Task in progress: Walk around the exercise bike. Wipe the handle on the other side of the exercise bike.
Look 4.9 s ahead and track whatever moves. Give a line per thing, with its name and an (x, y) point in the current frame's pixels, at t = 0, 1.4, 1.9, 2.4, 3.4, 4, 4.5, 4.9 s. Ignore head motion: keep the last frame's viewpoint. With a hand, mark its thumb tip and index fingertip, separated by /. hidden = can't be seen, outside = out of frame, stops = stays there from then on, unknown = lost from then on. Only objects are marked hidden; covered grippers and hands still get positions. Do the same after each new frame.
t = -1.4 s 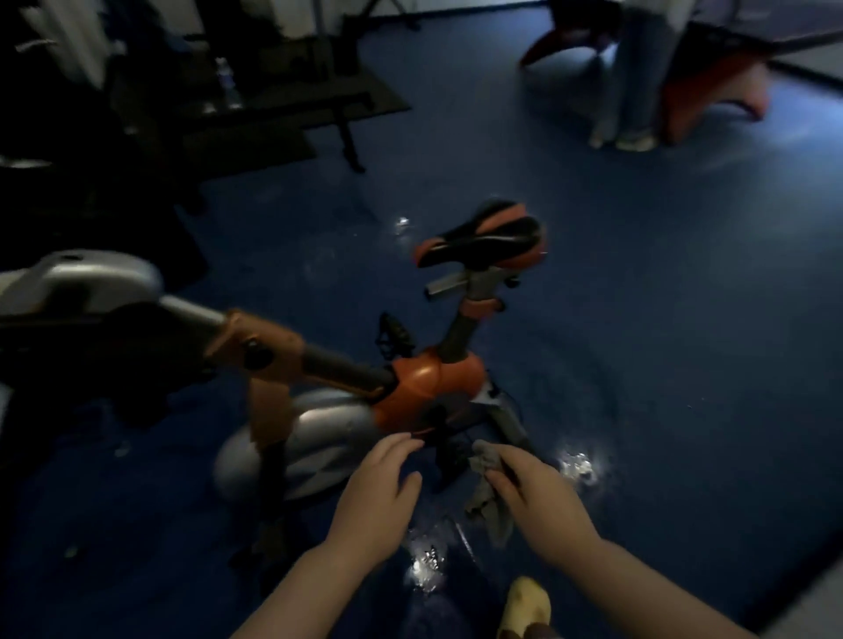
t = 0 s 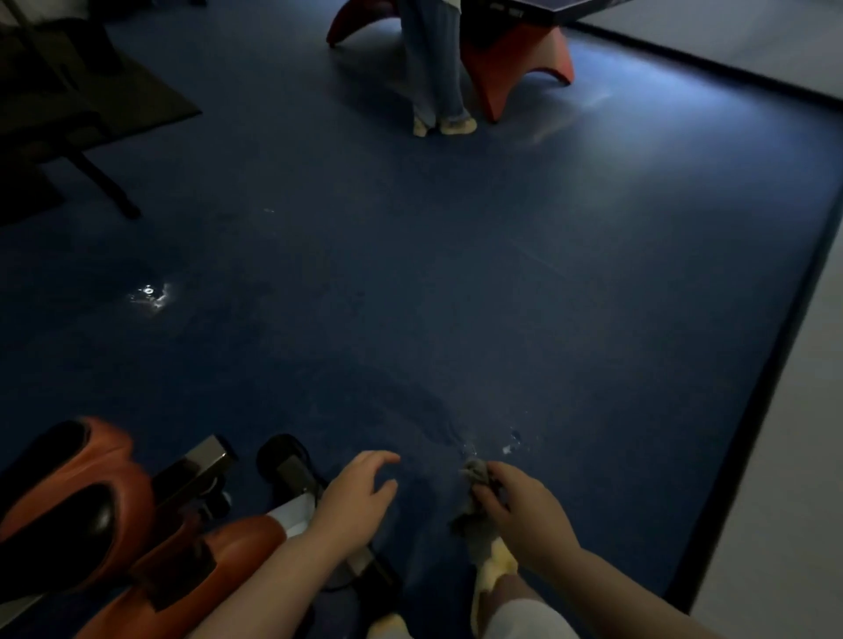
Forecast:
gray cleaning rag: (474, 507) (251, 250) (135, 240) outside outside hidden outside outside
left hand: (394, 475)/(400, 453) (202, 284)/(195, 280) (111, 268)/(101, 269) outside outside unknown
right hand: (471, 485)/(472, 486) (233, 237)/(242, 244) (105, 233)/(114, 243) outside outside unknown

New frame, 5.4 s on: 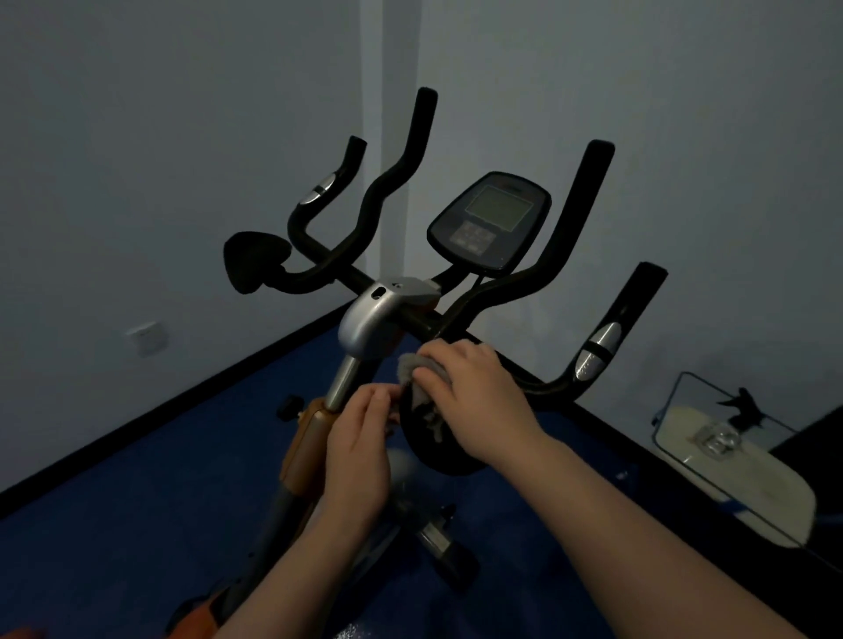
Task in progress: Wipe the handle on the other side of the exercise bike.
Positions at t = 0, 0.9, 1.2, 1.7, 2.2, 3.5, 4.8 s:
gray cleaning rag: (419, 374) (480, 434) (531, 381) (476, 365) (510, 386) (630, 288) (559, 382)
left hand: (380, 391)/(412, 393) (442, 378)/(457, 359) (467, 361)/(469, 349) (456, 362)/(457, 355) (478, 351)/(481, 345) (525, 339)/(525, 336) (484, 349)/(490, 338)
right hand: (416, 367)/(415, 359) (488, 402)/(497, 415) (534, 374)/(521, 350) (470, 358)/(472, 352) (506, 378)/(500, 365) (631, 250)/(631, 271) (558, 403)/(538, 368)

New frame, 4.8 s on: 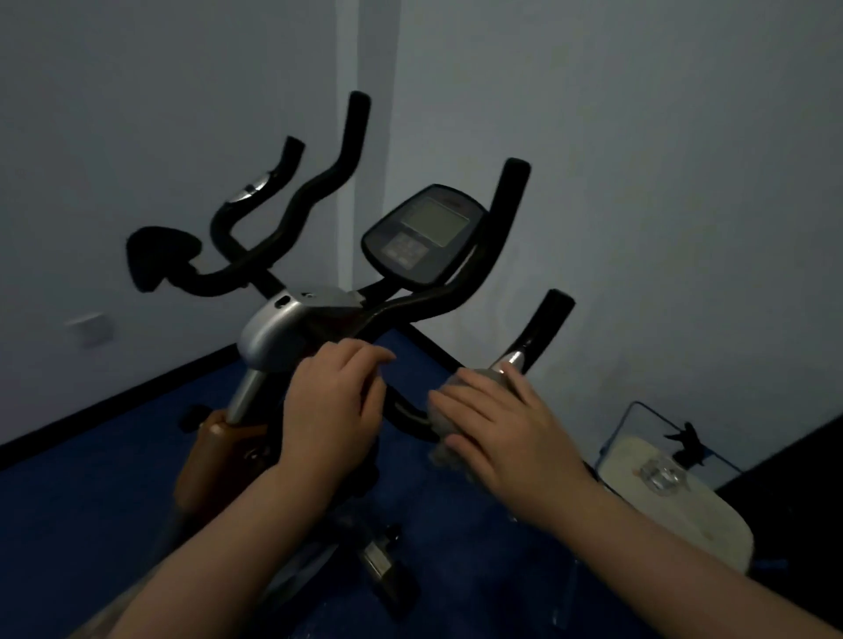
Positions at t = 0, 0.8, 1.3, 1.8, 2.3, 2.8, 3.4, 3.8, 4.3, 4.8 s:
gray cleaning rag: (454, 415) (376, 398) (395, 410) (305, 368) (323, 358) (417, 307) (451, 286) (406, 314) (476, 260) (468, 266)
left hand: (374, 373)/(385, 362) (306, 377)/(314, 375) (293, 376)/(304, 381) (293, 391)/(279, 400) (299, 393)/(300, 381) (331, 319)/(337, 312) (344, 292)/(361, 298) (340, 298)/(355, 299) (393, 267)/(400, 266) (394, 268)/(403, 283)
right hand: (449, 437)/(435, 398) (365, 376)/(370, 374) (385, 406)/(384, 379) (299, 382)/(287, 374) (332, 365)/(321, 361) (422, 302)/(411, 292) (449, 260)/(447, 252) (410, 274)/(405, 271) (471, 234)/(480, 231) (466, 259)/(467, 259)

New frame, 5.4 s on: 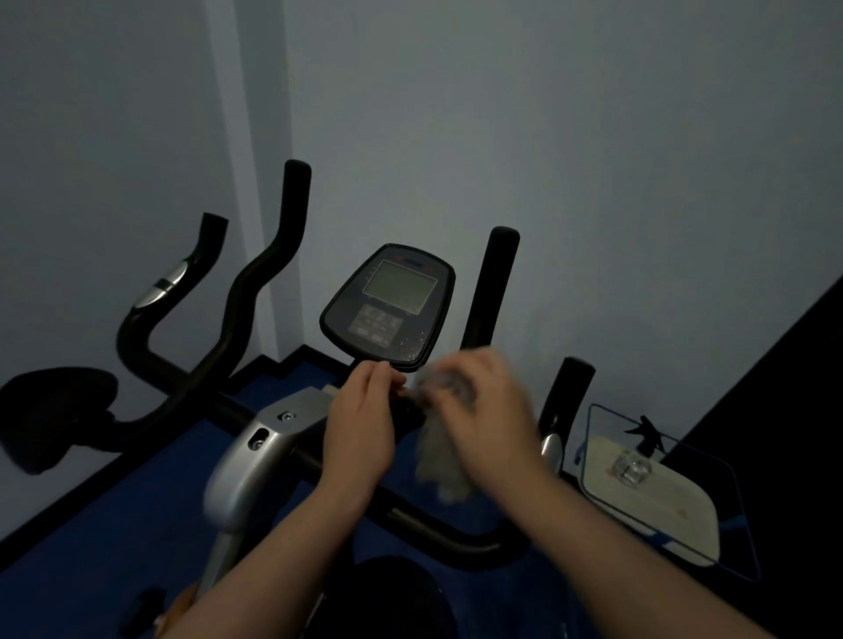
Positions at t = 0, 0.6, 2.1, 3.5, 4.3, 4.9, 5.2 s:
gray cleaning rag: (441, 431) (490, 246) (455, 322) (337, 513) (313, 480) (410, 470) (394, 505)
left hand: (382, 366)/(407, 385) (462, 369)/(461, 372) (423, 365)/(425, 395) (297, 548)/(330, 532) (302, 554)/(330, 538) (341, 567)/(357, 533) (382, 563)/(385, 528)
right hand: (429, 381)/(426, 372) (480, 239)/(483, 230) (476, 319)/(462, 313) (327, 509)/(307, 510) (304, 492)/(289, 481) (384, 454)/(379, 448) (391, 500)/(394, 490)

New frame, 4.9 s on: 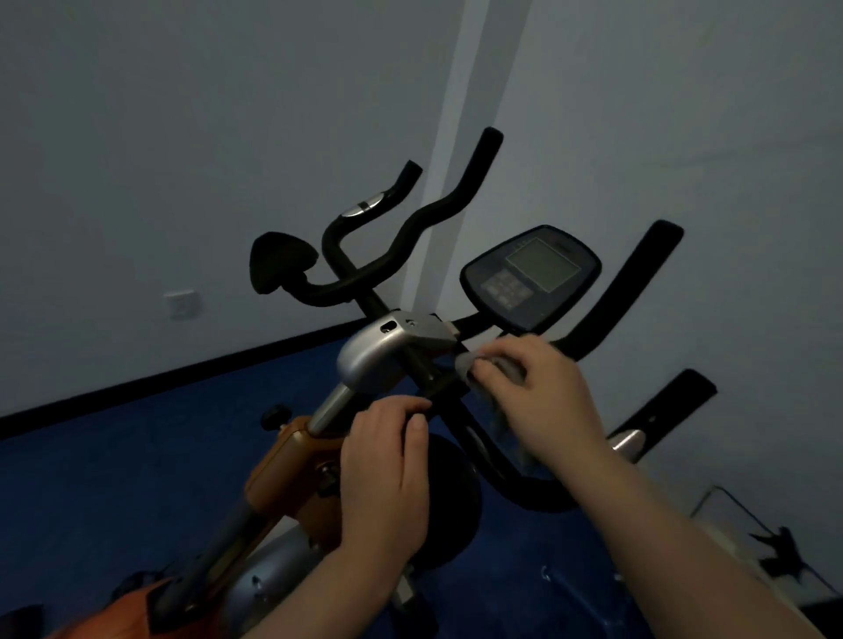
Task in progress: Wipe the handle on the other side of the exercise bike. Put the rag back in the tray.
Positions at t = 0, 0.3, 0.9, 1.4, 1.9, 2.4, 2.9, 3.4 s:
gray cleaning rag: (490, 385) (466, 414) (617, 409) (720, 411) outside outside outside outside
left hand: (415, 414)/(433, 405) (444, 428)/(454, 416) (562, 424)/(554, 430) (624, 464)/(610, 478) outside outside outside outside
right hand: (474, 362)/(472, 358) (465, 406)/(470, 404) (604, 421)/(613, 424) (736, 411)/(718, 401) outside outside outside outside

